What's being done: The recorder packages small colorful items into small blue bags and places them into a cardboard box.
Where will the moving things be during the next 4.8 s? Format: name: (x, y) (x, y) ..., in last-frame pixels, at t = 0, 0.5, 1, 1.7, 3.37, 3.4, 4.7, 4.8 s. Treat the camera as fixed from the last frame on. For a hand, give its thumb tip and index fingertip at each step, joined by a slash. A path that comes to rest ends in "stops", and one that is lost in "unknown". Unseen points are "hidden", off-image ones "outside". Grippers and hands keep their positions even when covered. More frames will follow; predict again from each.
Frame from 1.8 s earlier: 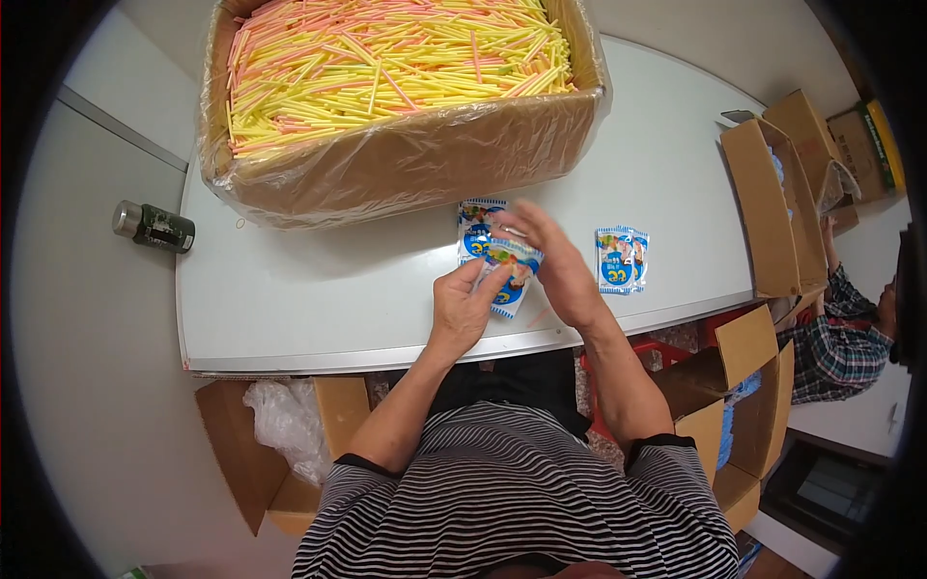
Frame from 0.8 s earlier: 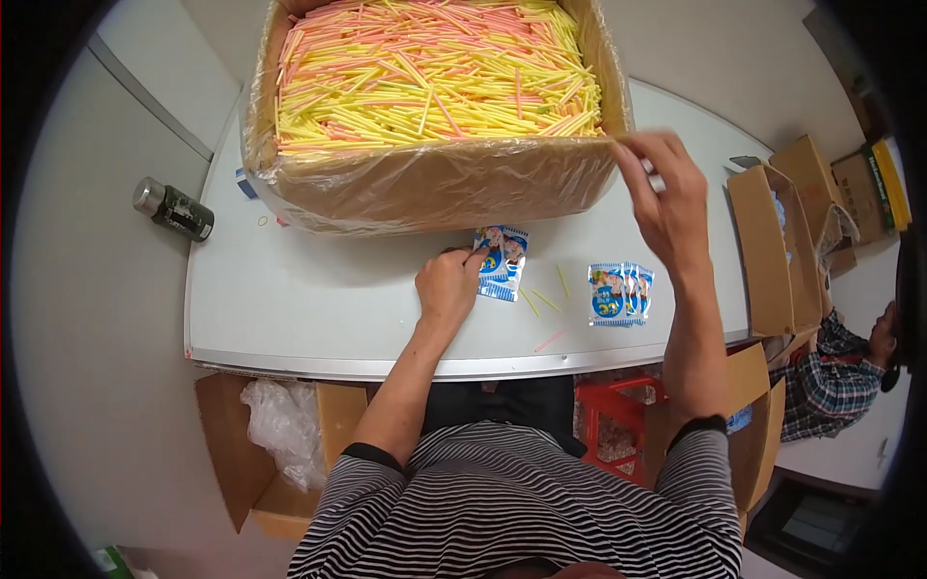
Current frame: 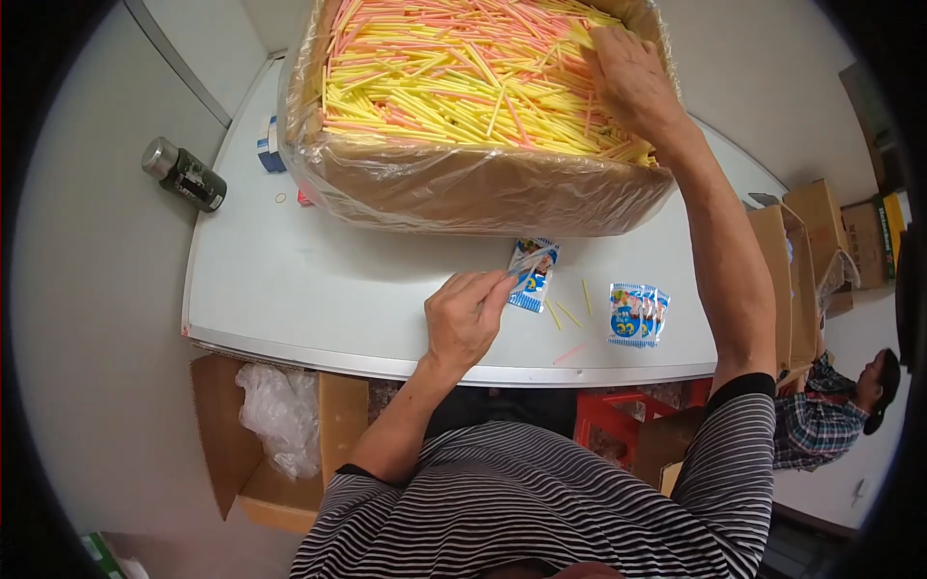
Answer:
small blue and white bag: (530, 265) (531, 147) (648, 296) (528, 278) (585, 331) (585, 331) (568, 343) (569, 343)
bunch of mostly yellow candy sticks: (594, 51) (665, 47) (582, 346) (597, 279) (589, 292) (590, 292) (629, 293) (624, 296)
left hand: (509, 281)/(502, 275) (473, 151)/(490, 161) (623, 287)/(607, 296) (507, 266)/(512, 263) (578, 323)/(580, 320) (578, 324)/(578, 321) (561, 335)/(559, 346) (562, 336)/(561, 346)
right hand: (587, 54)/(596, 49) (657, 46)/(640, 59) (600, 300)/(559, 328) (591, 275)/(582, 272) (593, 282)/(575, 282) (592, 283)/(574, 283) (655, 280)/(643, 269) (648, 284)/(635, 273)

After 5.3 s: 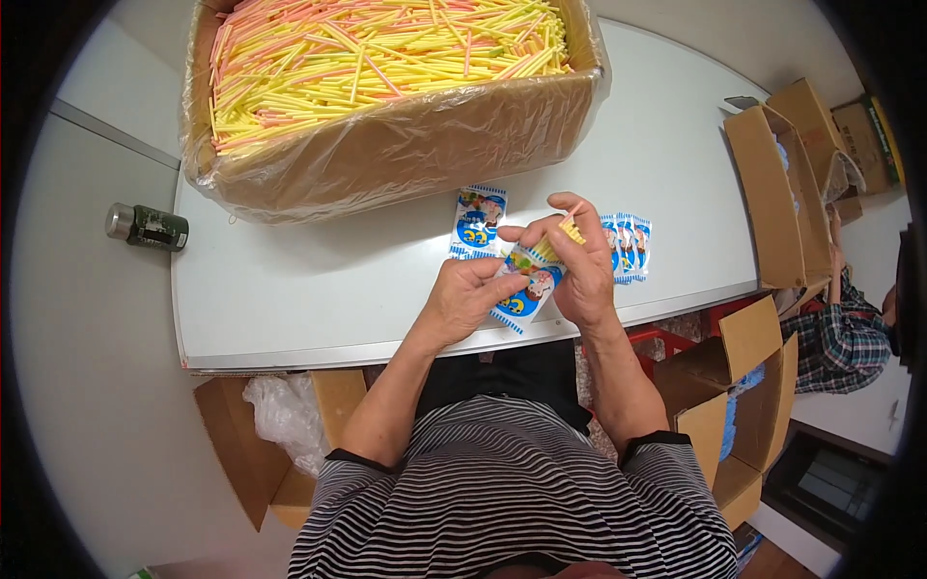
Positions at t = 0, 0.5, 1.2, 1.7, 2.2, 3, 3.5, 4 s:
small blue and white bag: (524, 288) (523, 277) (591, 251) stops
small blue and white bag: (478, 221) (478, 221) (478, 221) (456, 222) (423, 225) (366, 228) (287, 201) (559, 206)
left hand: (521, 282)/(526, 282) (519, 273)/(524, 262) (479, 228)/(450, 223) (462, 220)/(452, 227) (444, 233)/(440, 234) (396, 235)/(400, 231) (329, 194)/(356, 184) (543, 183)/(539, 206)
right hand: (567, 220)/(548, 213) (537, 238)/(512, 221) (587, 233)/(602, 225) outside outside outside outside (520, 238)/(519, 276)

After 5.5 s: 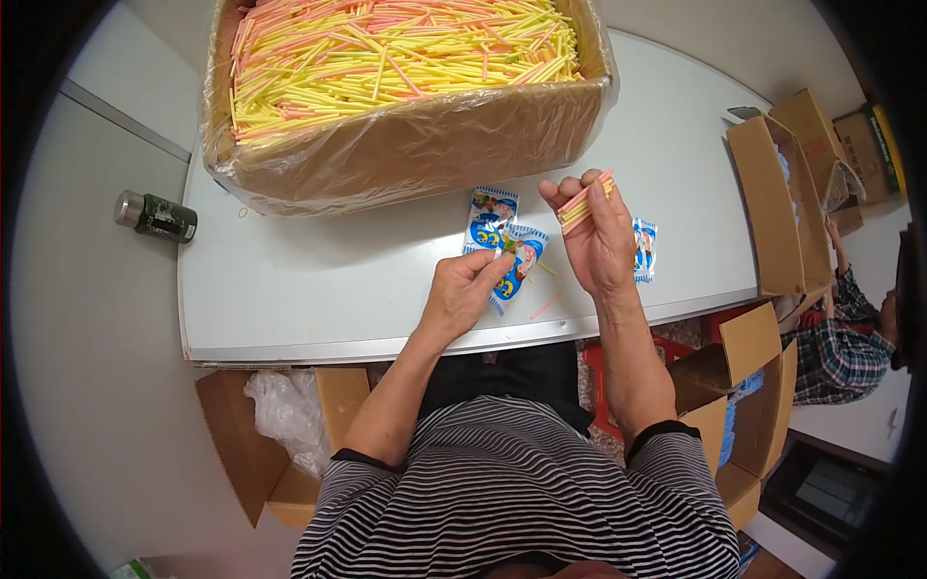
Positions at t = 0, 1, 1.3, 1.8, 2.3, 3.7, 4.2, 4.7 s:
small blue and white bag: (514, 263) (527, 268) (518, 264) (590, 258) (596, 253) stops
small blue and white bag: (490, 220) (490, 220) (490, 220) (490, 220) (479, 224) (486, 160) (508, 213) (470, 235)
bunch of pink and yellow candy sticks: (582, 204) (550, 231) hidden hidden hidden hidden hidden hidden
bunch of pink and yellow candy sticks: hidden hidden hidden hidden hidden hidden (514, 294) (564, 212)
left hand: (507, 263)/(510, 269) (518, 267)/(522, 259) (506, 254)/(516, 251) (490, 227)/(461, 223) (483, 222)/(466, 219) (488, 161)/(496, 161) (507, 212)/(516, 208) (463, 231)/(472, 228)
right hand: (602, 184)/(583, 180) (560, 209)/(540, 221) (543, 232)/(516, 220) (585, 246)/(599, 234) (548, 45)/(550, 31) (512, 223)/(514, 245) (505, 258)/(501, 278) (550, 209)/(545, 210)

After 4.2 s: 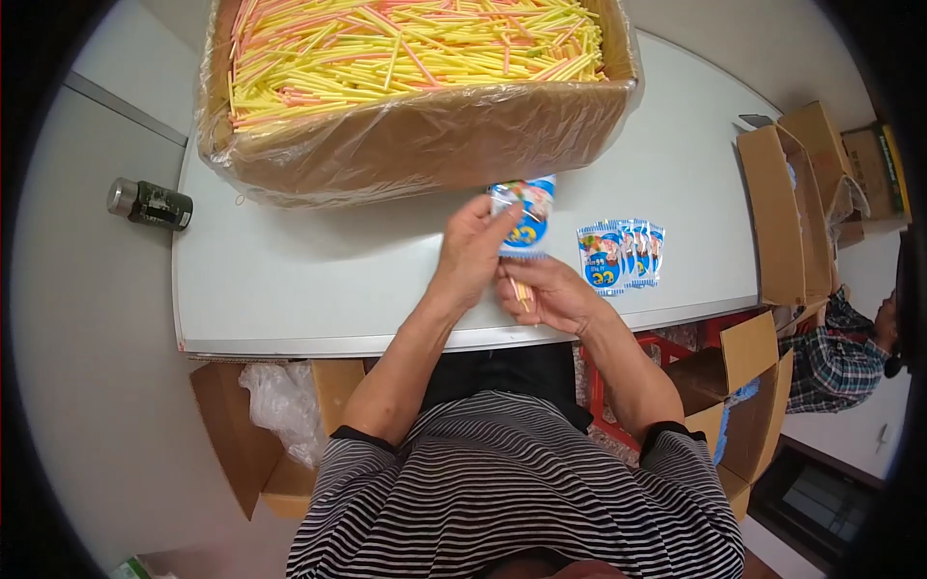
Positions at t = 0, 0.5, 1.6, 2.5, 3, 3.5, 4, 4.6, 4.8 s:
small blue and white bag: (523, 214) (483, 236) (539, 280) (544, 290) (543, 284) (541, 282) (538, 271) stops
bunch of pink and yellow candy sticks: (521, 294) (575, 211) (609, 206) (610, 222) (602, 223) (583, 229) (563, 227) stops
left hand: (519, 210)/(528, 206) (473, 227)/(481, 224) (520, 276)/(521, 266) (528, 286)/(529, 285) (530, 279)/(533, 275) (526, 277)/(529, 267) (529, 270)/(528, 255) (524, 266)/(525, 253) (523, 265)/(525, 254)
right hand: (513, 257)/(509, 277) (561, 208)/(555, 207) (627, 185)/(615, 176) (617, 206)/(608, 197) (600, 217)/(591, 213) (583, 224)/(570, 222) (581, 200)/(551, 225) (581, 209)/(544, 205) (572, 214)/(536, 210)

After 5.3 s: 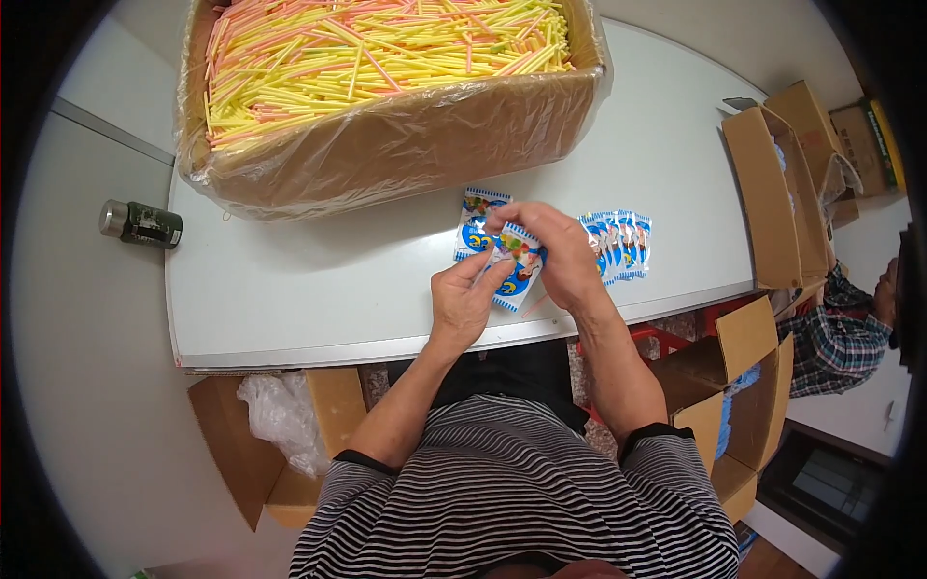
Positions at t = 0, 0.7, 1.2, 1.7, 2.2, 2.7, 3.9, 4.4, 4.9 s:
small blue and white bag: (514, 268) (555, 250) (585, 254) (590, 248) stops
small blue and white bag: (479, 221) (479, 221) (479, 221) (479, 221) (479, 221) (479, 221) (479, 221) (476, 220) (494, 253)
bunch of yellow candy sticks: hidden hidden hidden hidden (396, 19) outside (576, 241) (573, 244) (586, 219)
left hand: (506, 264)/(507, 251) (534, 263)/(528, 250) (583, 298)/(579, 262) (511, 248)/(488, 232) (495, 214)/(463, 214) (468, 231)/(445, 222) (471, 219)/(441, 218) (466, 211)/(453, 213) (485, 245)/(487, 248)
right hand: (535, 211)/(504, 205) (549, 244)/(542, 234) (574, 241)/(594, 219) (506, 27)/(504, 7) (418, 30)/(426, 14) outside (556, 236)/(542, 249) (567, 233)/(549, 245) (594, 203)/(567, 208)

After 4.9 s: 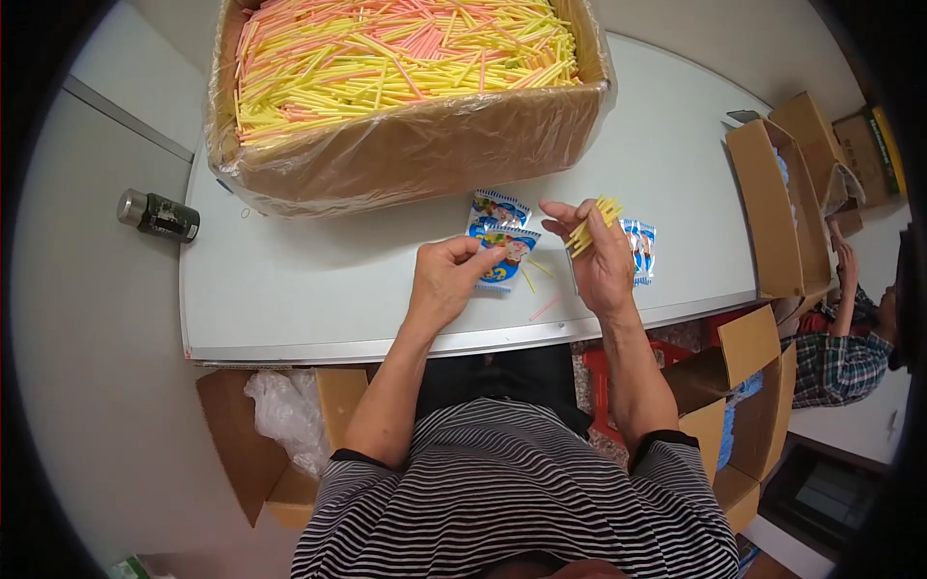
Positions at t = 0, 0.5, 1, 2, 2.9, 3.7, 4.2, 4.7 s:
small blue and white bag: (505, 256) (534, 289) (535, 287) (537, 274) (598, 260) (575, 264) stops
small blue and white bag: (498, 214) (498, 214) (498, 214) (498, 214) (498, 214) (439, 225) (403, 210) (402, 222)
bunch of yellow candy sticks: (592, 226) (590, 217) (570, 235) hidden hidden hidden hidden hidden
left hand: (496, 250)/(498, 253) (526, 276)/(531, 277) (527, 277)/(532, 272) (526, 270)/(529, 258) (484, 226)/(459, 217) (476, 221)/(467, 224) (476, 225)/(471, 226) (474, 234)/(470, 235)
right hand: (599, 211)/(575, 215) (602, 202)/(575, 208) (563, 230)/(545, 246) (538, 263)/(531, 252) (602, 235)/(599, 246) (475, 36)/(453, 12) (427, 46)/(423, 34) (451, 28)/(454, 17)

